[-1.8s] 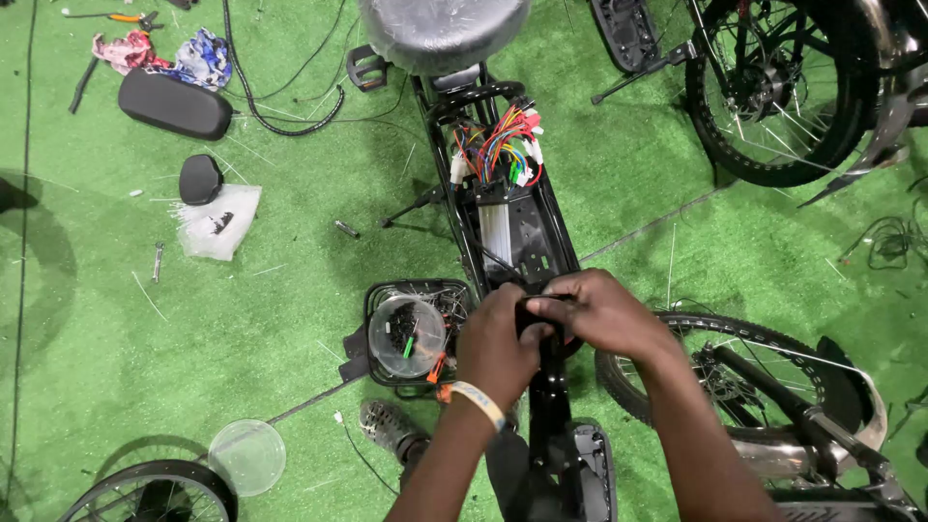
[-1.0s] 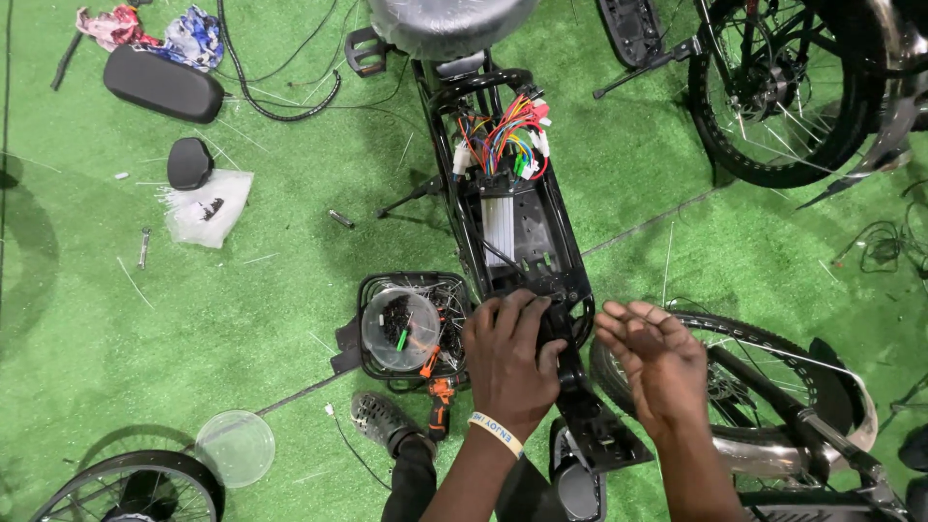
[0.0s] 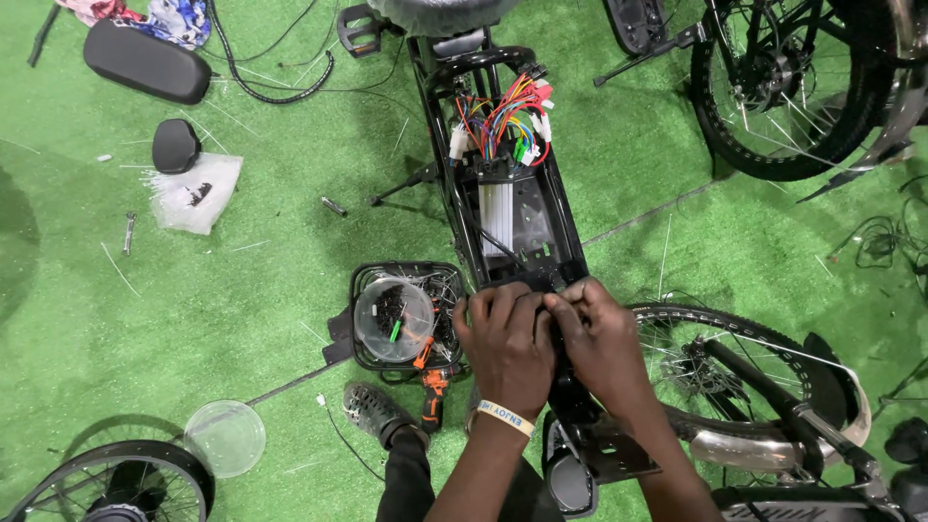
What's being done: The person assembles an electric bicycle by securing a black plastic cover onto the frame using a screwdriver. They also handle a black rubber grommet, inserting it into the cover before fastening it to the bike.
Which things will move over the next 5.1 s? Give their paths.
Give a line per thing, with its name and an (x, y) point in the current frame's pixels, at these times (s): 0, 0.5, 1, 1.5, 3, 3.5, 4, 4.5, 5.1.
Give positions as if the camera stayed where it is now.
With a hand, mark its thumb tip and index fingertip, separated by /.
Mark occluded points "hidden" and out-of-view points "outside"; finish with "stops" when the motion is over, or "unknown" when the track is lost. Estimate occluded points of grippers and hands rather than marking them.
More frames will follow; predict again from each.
black bent metal bracket: (583, 415) (587, 413) (585, 412) (590, 411) (585, 413) (569, 398) (568, 402) (568, 392) (563, 393)
right hand: (551, 301)/(557, 307) (603, 296)/(591, 279) (557, 309)/(559, 303) (562, 306)/(559, 298) (593, 316)/(591, 303) (553, 308)/(558, 302) (556, 305)/(562, 305) (552, 309)/(558, 307) (553, 316)/(557, 314)

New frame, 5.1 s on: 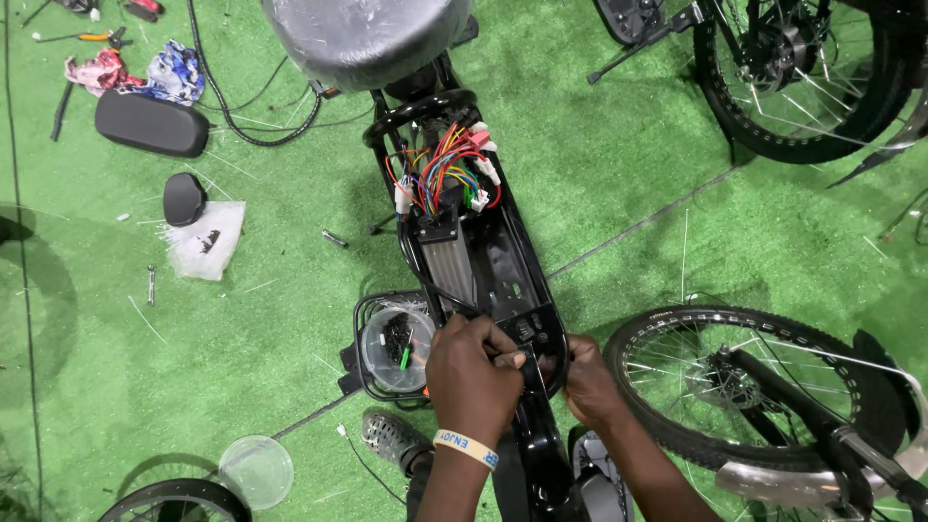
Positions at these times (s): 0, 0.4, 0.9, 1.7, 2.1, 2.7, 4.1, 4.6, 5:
left hand: (513, 359)/(507, 359) (513, 359)/(508, 360) (515, 360)/(508, 359) (512, 360)/(507, 361) (509, 365)/(491, 338) (512, 362)/(510, 319) stops

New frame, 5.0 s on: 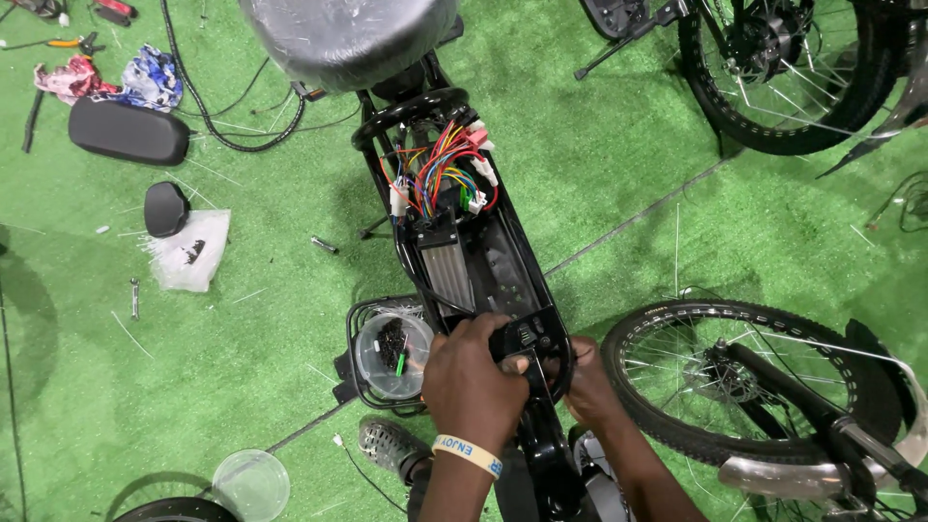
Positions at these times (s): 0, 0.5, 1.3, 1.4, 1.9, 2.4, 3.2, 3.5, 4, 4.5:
left hand: (512, 366)/(506, 323) (513, 365)/(505, 323) (511, 363)/(504, 325) (513, 362)/(505, 325) (517, 363)/(506, 324) (516, 362)/(506, 324) (517, 361)/(509, 325) (523, 359)/(506, 320) (496, 378)/(498, 366) (481, 386)/(484, 374)
right hand: (538, 360)/(550, 364) (537, 353)/(545, 354) (537, 362)/(541, 357) (536, 359)/(545, 359) (543, 357)/(550, 361) (541, 353)/(540, 349) (546, 355)/(560, 334) (544, 350)/(545, 349) (576, 412)/(582, 389) (516, 479)/(555, 446)

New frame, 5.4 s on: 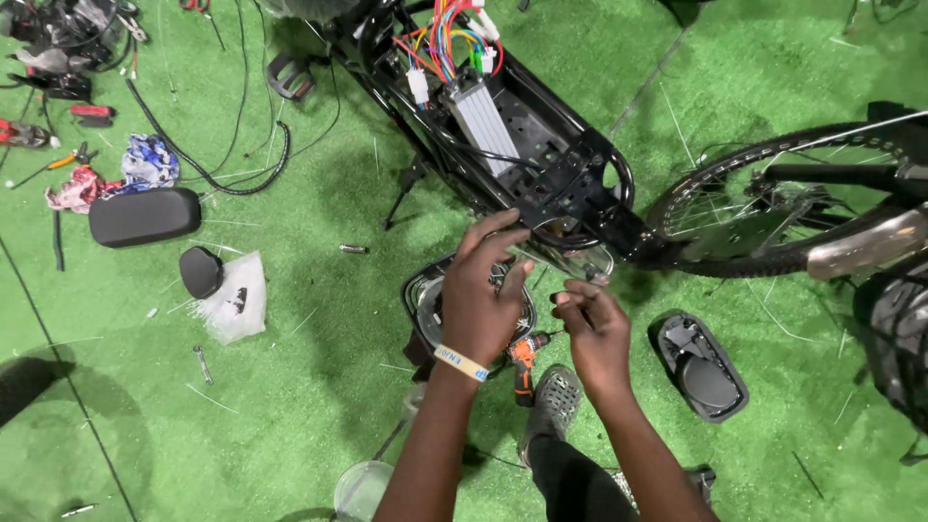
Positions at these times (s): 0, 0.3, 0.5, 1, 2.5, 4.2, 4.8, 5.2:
small black screw: hidden hidden hidden hidden hidden hidden (435, 284) (482, 258)
left hand: (523, 258)/(528, 231) (458, 340)/(445, 312) (436, 350)/(430, 328) (419, 334)/(413, 315) (408, 291)/(408, 288) (430, 288)/(428, 279) (426, 286)/(431, 285) (472, 257)/(476, 252)
right hand: (560, 296)/(568, 283) (487, 337)/(492, 333) (463, 337)/(461, 329) (439, 294)/(448, 290) (459, 303)/(455, 294) (455, 300)/(469, 291) (433, 298)/(442, 287) (468, 266)/(476, 254)

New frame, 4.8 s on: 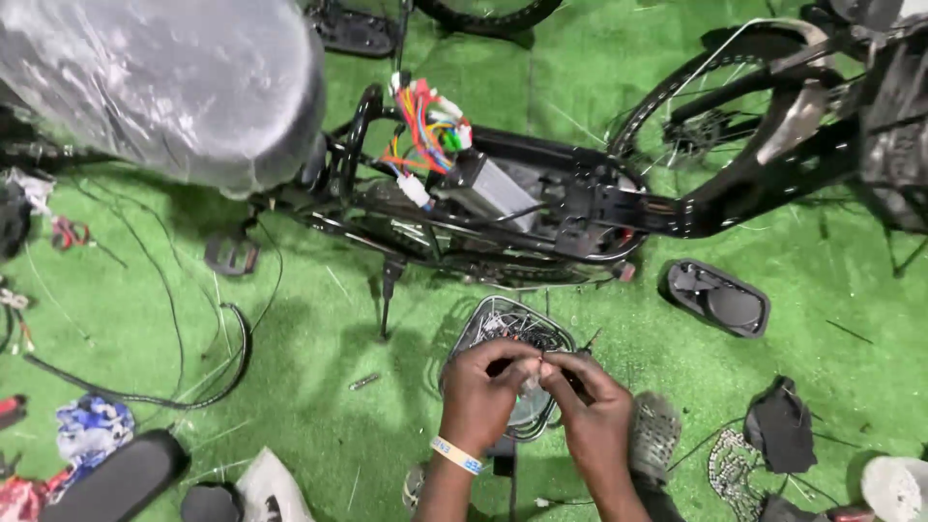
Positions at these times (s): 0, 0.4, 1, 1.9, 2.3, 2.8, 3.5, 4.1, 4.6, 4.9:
black bent metal bracket: (725, 200) (725, 200) (725, 200) (705, 210) (700, 207) (692, 217) (677, 235) (678, 236) (679, 245) (681, 245)
black electric bicycle with plastic-wrapped saddle: (413, 167) (413, 167) (413, 167) (413, 167) (413, 167) (413, 167) (390, 155) stops
small black screw: (541, 357) (607, 300) (650, 202) (608, 192) hidden hidden hidden hidden hidden hidden
left hand: (538, 364)/(540, 360) (595, 305)/(596, 298) (630, 207)/(655, 196) (599, 186)/(605, 174) (606, 189)/(614, 180) (609, 198)/(609, 161) (608, 203)/(625, 171) (614, 204)/(630, 176) (605, 217)/(618, 196) (609, 212)/(623, 190)
right hand: (546, 372)/(546, 356) (602, 315)/(602, 299) (650, 216)/(655, 200) (610, 201)/(620, 199) (623, 264)/(624, 266) (582, 262)/(583, 262) (578, 223)/(572, 223) (581, 231)/(571, 225) stops

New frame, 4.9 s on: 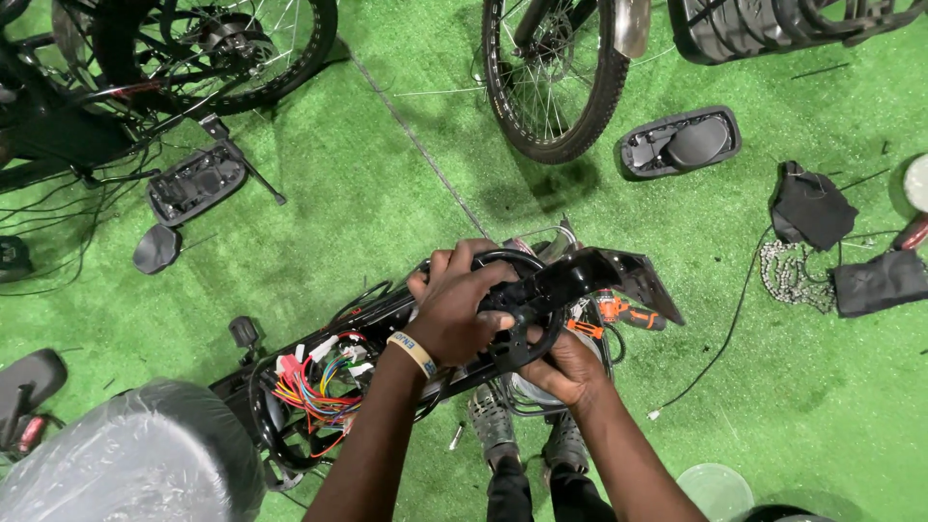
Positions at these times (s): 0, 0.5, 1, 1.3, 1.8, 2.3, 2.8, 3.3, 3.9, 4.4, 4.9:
left hand: (516, 322)/(513, 284) (520, 318)/(509, 284) (516, 322)/(506, 286) (516, 319)/(506, 284) (515, 309)/(506, 280) (512, 314)/(505, 281) (504, 311)/(506, 281) (510, 304)/(505, 280) (494, 311)/(504, 282) (473, 321)/(503, 288) (456, 326)/(487, 263)
right hand: (510, 321)/(499, 307) (513, 319)/(503, 305) (515, 314)/(505, 301) (514, 317)/(506, 305) (518, 319)/(509, 307) (521, 318)/(512, 306) (523, 320)/(514, 308) (525, 320)/(517, 309) (531, 333)/(513, 314) (580, 345)/(586, 342) (503, 331)/(503, 316)

